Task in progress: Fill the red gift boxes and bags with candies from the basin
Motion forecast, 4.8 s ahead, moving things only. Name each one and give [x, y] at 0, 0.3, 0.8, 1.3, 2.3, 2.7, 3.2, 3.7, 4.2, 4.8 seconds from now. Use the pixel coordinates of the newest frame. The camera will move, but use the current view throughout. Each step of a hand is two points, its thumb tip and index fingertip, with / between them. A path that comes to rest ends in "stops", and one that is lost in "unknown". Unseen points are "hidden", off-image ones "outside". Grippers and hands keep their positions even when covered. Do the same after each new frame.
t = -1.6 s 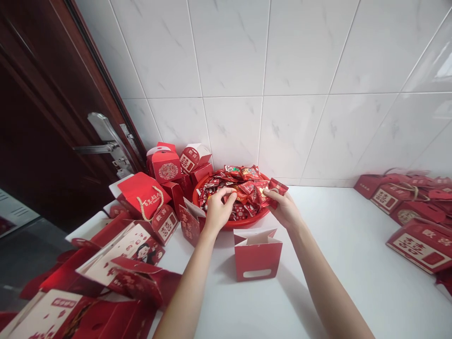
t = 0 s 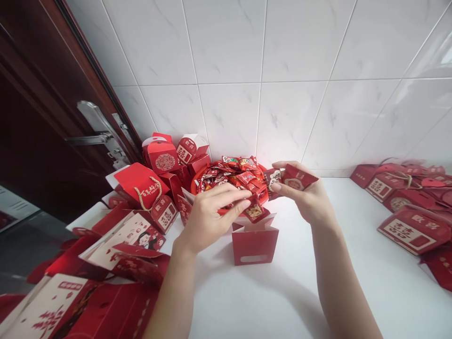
bunch of dark red candy packets: [291, 179] [295, 177] [296, 178] [283, 186] [266, 217] [268, 198] [257, 210] hidden hidden hidden
left hand: [248, 200]/[254, 195] [255, 208]/[263, 209] [256, 210]/[265, 215] [252, 212]/[254, 218] [248, 236]/[255, 222] [248, 237]/[251, 220] [246, 238]/[246, 220] [245, 237]/[249, 212] [245, 237]/[252, 209] [242, 228]/[249, 201]
right hand: [271, 185]/[273, 168] [278, 182]/[280, 165] [279, 182]/[279, 166] [268, 189]/[267, 180] [263, 214]/[258, 217] [264, 205]/[266, 199] [258, 215]/[247, 214] [258, 214]/[241, 215] [262, 213]/[247, 210] [268, 220]/[257, 203]

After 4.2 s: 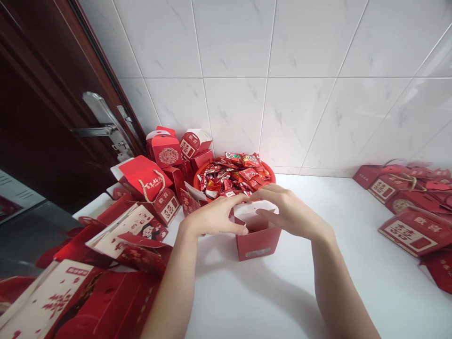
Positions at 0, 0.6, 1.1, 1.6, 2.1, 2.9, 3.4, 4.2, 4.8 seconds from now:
red gift bag with window: [258, 238] [254, 231] [251, 219] [251, 218] [254, 213] [272, 207] [268, 217] [280, 227] [376, 199]
left hand: [247, 231]/[253, 205] [243, 223]/[251, 197] [240, 186]/[241, 180] [234, 180]/[238, 183] [240, 186]/[243, 181] [239, 182]/[242, 177] [254, 195]/[255, 199] [259, 195]/[258, 192] [259, 197]/[258, 195]
right hand: [263, 208]/[249, 205] [269, 216]/[259, 199] [268, 187]/[266, 187] [268, 181]/[259, 180] [267, 185]/[261, 187] [276, 181]/[274, 187] [269, 191]/[267, 195] [277, 201]/[270, 201] [386, 183]/[375, 182]

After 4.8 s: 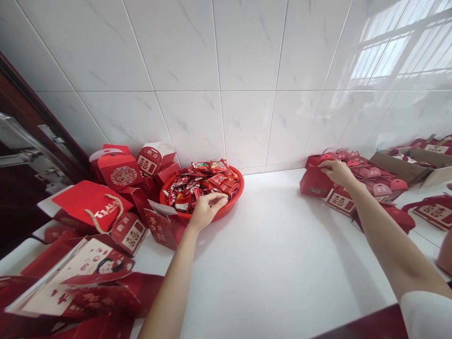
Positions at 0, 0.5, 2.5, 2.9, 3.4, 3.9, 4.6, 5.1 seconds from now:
red gift bag with window: [316, 181] [316, 187] [330, 183] stops
red floral gift bag: [113, 293] [113, 293] [136, 232] [245, 200] [239, 223] stops
right hand: [322, 168]/[316, 169] [327, 167]/[319, 171] [169, 193]/[175, 201] [259, 174]/[263, 181] [238, 203]/[238, 206] [239, 192]/[237, 193] [240, 183]/[246, 186] [243, 179]/[240, 178]

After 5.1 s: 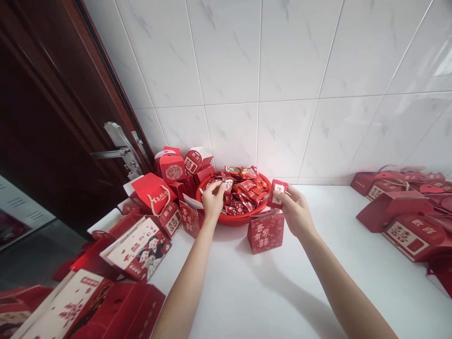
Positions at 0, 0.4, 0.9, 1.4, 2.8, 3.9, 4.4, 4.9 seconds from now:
bunch of red candy packets with white label: [278, 193] [270, 196] [288, 189] [288, 190] [276, 194] [297, 186] [278, 204] [274, 215]
red and orange candy packet: hidden hidden hidden hidden [254, 196] [276, 187] [266, 213] hidden
left hand: [224, 183]/[226, 182] [258, 192]/[260, 190] [242, 193]/[249, 185] [254, 202]/[256, 191] [257, 190]/[257, 196] [259, 212]/[265, 207] [268, 229]/[269, 209] [266, 234]/[264, 207]
right hand: [273, 188]/[270, 186] [268, 193]/[262, 189] [287, 181]/[285, 183] [285, 181]/[284, 184] [273, 187]/[270, 186] [296, 181]/[294, 182] [278, 201]/[275, 204] [280, 206]/[278, 216]

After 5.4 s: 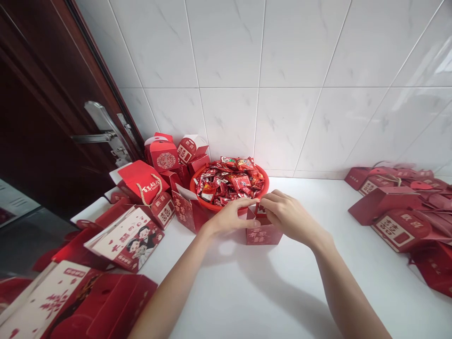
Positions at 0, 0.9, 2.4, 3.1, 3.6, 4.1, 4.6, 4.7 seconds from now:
red floral gift bag: [263, 231] [264, 230] [264, 228] [263, 226] [261, 222] [254, 220] stops
left hand: [260, 226]/[262, 200] [261, 228]/[262, 202] [260, 220]/[261, 202] [255, 206]/[257, 198] [251, 208]/[251, 205] [244, 198]/[240, 199] [244, 201]/[245, 196] [247, 200]/[247, 196]
right hand: [271, 207]/[264, 216] [262, 215]/[262, 222] [272, 210]/[265, 213] [274, 210]/[270, 204] [269, 202]/[272, 202] [266, 193]/[264, 196] [261, 198]/[259, 202] [261, 198]/[259, 202]

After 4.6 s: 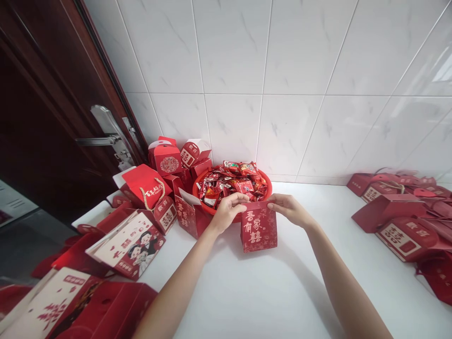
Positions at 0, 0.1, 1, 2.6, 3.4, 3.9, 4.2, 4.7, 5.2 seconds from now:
red floral gift bag: [258, 227] [259, 227] [261, 225] [331, 220] [363, 232] [396, 244] stops
small red gift box with rounded flaps: [119, 311] [119, 311] [119, 311] [119, 311] [112, 328] [224, 264] [252, 251] [251, 241] [245, 248]
left hand: [248, 207]/[249, 202] [251, 206]/[251, 201] [255, 208]/[257, 213] [196, 269]/[203, 267] [105, 299]/[128, 271] [227, 238]/[234, 234] [252, 230]/[256, 229] [233, 246]/[245, 245] [231, 254]/[249, 244]
right hand: [266, 204]/[264, 208] [265, 204]/[263, 208] [259, 248]/[260, 252] [313, 229]/[339, 218] unknown

